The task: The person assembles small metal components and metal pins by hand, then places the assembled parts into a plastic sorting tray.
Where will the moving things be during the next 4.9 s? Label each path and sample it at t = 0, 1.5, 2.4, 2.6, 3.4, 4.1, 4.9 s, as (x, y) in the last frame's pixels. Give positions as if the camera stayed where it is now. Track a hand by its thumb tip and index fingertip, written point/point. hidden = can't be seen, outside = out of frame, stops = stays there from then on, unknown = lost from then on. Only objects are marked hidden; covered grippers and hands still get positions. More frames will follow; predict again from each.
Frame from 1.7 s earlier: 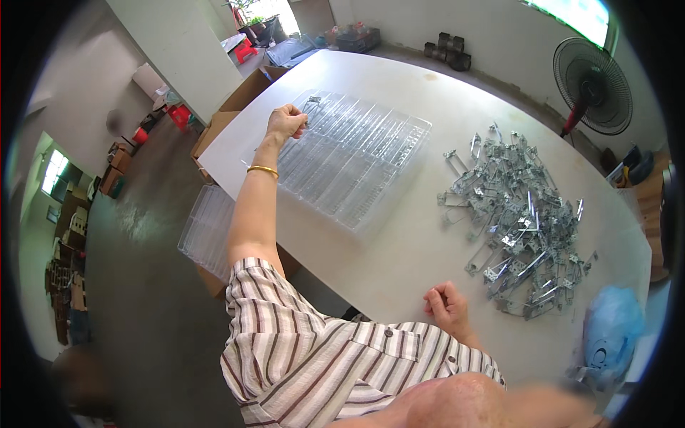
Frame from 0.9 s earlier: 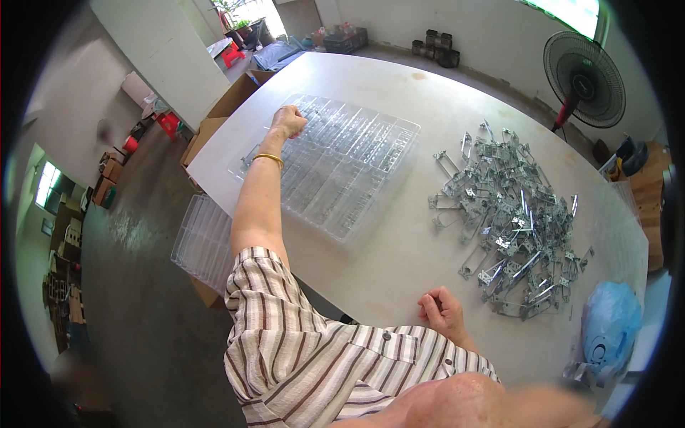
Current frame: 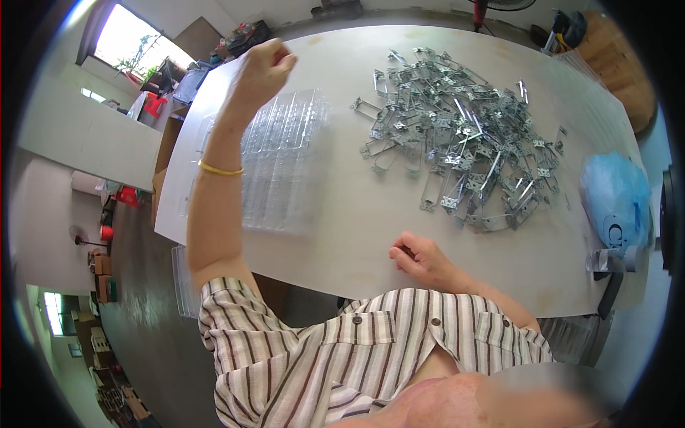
metal bracket with two rails: hidden hidden hidden hidden (424, 193) (444, 213) (434, 227)
thin metal pin tool: hidden hidden hidden hidden hidden (466, 192) (460, 211)
left hand: (294, 57)/(287, 58) (380, 101)/(379, 102) (363, 99)/(367, 96) (363, 102)/(363, 98) (419, 165)/(418, 174) (427, 198)/(430, 216) (427, 197)/(431, 221)
right hand: (396, 253)/(399, 254) (392, 257)/(395, 254) (390, 256)/(395, 254) (390, 257)/(394, 254) (445, 224)/(448, 222) (470, 202)/(470, 199) (470, 211)/(475, 203)

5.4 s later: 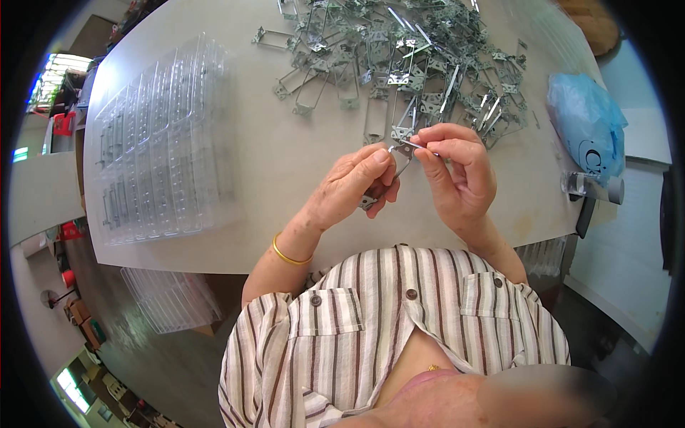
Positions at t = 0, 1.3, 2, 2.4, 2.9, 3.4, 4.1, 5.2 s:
metal bracket with two rails: (386, 171) (398, 170) (377, 161) (382, 152) (399, 166) (387, 161) (391, 156) (399, 143)
thin metal pin tool: (416, 147) hidden (411, 142) (408, 145) (418, 162) (434, 147) (404, 154) (427, 147)
left hand: (382, 147)/(383, 180) (400, 177)/(383, 181) (367, 142)/(371, 171) (377, 156)/(371, 175) (396, 174)/(375, 185) (385, 158)/(378, 185) (382, 156)/(377, 180) (371, 154)/(378, 112)
right hand: (419, 154)/(434, 148) (415, 158)/(414, 160) (417, 152)/(415, 149) (418, 156)/(415, 148) (423, 147)/(410, 159) (441, 136)/(440, 140) (409, 159)/(416, 160) (445, 139)/(435, 138)

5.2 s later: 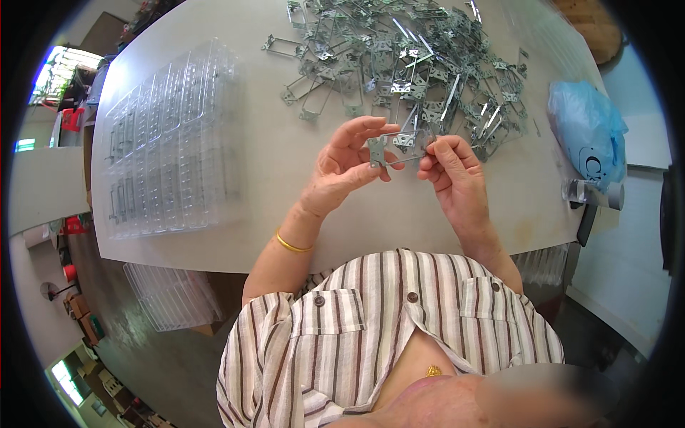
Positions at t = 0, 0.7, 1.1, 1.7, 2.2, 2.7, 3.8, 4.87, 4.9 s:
metal bracket with two rails: (400, 149) (373, 150) (368, 160) (376, 158) (385, 157) (394, 175) (372, 169) stops
thin metal pin tool: (428, 153) (414, 154) (405, 154) (403, 160) (404, 163) (414, 179) (407, 156) (425, 161) (420, 161)
left hand: (373, 159)/(381, 119) (355, 146)/(371, 120) (358, 140)/(380, 145) (371, 152)/(386, 151) (382, 160)/(388, 155) (396, 180)/(397, 171) (369, 147)/(382, 161) (378, 159)/(393, 173) (373, 152)/(391, 168)
right hand: (445, 146)/(435, 144) (417, 158)/(408, 165) (416, 164)/(411, 169) (415, 169)/(410, 175) (415, 170)/(407, 152) (417, 166)/(409, 170) (417, 165)/(410, 166) (437, 152)/(435, 155) (439, 153)/(438, 153)

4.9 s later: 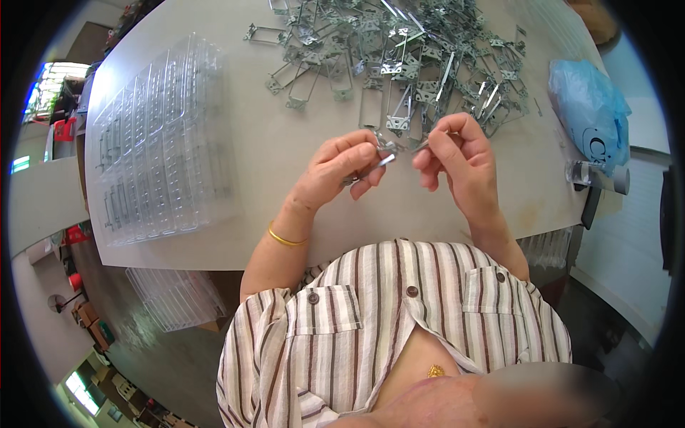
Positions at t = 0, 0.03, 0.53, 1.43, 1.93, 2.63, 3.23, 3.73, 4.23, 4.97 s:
metal bracket with two rails: (370, 160) (369, 159) (368, 157) (380, 149) (390, 144) (389, 135) (323, 152) (305, 161) (305, 162) (115, 221)
thin metal pin tool: (422, 146) (417, 145) (401, 145) (431, 136) (419, 152) (403, 161) (372, 194) (351, 208) (357, 193) (355, 189)
left hand: (371, 145)/(389, 159) (365, 138)/(386, 153) (364, 139)/(384, 146) (391, 162)/(393, 137) (397, 168)/(392, 125) (387, 151)/(388, 147) (318, 172)/(317, 169) (295, 187)/(296, 176) (308, 180)/(302, 177) (115, 211)/(113, 213)
right hand: (434, 135)/(432, 138) (436, 136)/(435, 136) (411, 155)/(422, 150) (438, 142)/(431, 147) (421, 162)/(421, 155) (407, 166)/(407, 159) (377, 199)/(374, 194) (360, 214)/(359, 209) (365, 199)/(363, 197) (363, 195)/(361, 192)

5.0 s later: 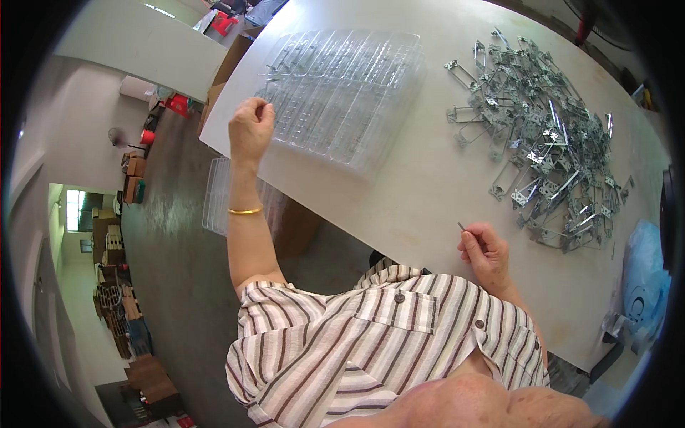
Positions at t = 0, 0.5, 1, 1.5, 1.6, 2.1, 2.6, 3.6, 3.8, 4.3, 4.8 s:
metal bracket with two rails: (267, 110) (271, 113) (273, 113) (276, 111) (277, 110) (284, 105) (295, 99) stops
left hand: (270, 104)/(266, 105) (272, 112)/(269, 114) (275, 116)/(274, 116) (277, 117)/(275, 112) (276, 116)/(274, 111) (348, 84)/(330, 97) (527, 330)/(550, 314) (533, 270)/(548, 263) (456, 292)/(479, 303) (427, 212)/(460, 175) (506, 93)/(514, 79)

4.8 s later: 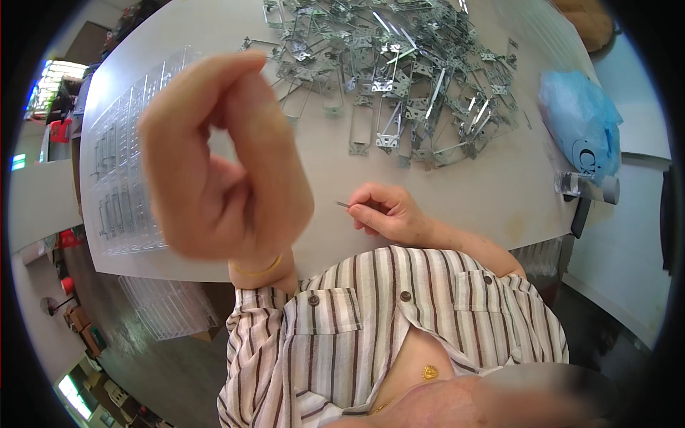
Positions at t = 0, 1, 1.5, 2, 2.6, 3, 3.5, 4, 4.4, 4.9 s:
metal bracket with two rails: (296, 104) (303, 90) (296, 81) (359, 147) (357, 164) (357, 151) (350, 151) (355, 163) (362, 172) (350, 171)
thin metal pin tool: (345, 204) (341, 207) (340, 207) (364, 201) (387, 144) (379, 148) (382, 151) (394, 153) (392, 174) (389, 153)
left hand: (243, 81)/(239, 52) (308, 107)/(282, 105) (298, 95)/(278, 88) (374, 116)/(361, 126) (348, 139)/(362, 163) (352, 146)/(355, 152) (357, 153)/(354, 147) (370, 168)/(362, 149) (381, 183)/(375, 155) (353, 152)/(366, 151)
right hand: (355, 213)/(353, 213) (352, 214)/(351, 214) (351, 214)/(350, 214) (374, 208)/(372, 204) (396, 153)/(396, 142) (388, 161)/(389, 149) (391, 163)/(393, 151) (388, 161)/(384, 151) (392, 160)/(387, 162) (402, 158)/(396, 155)

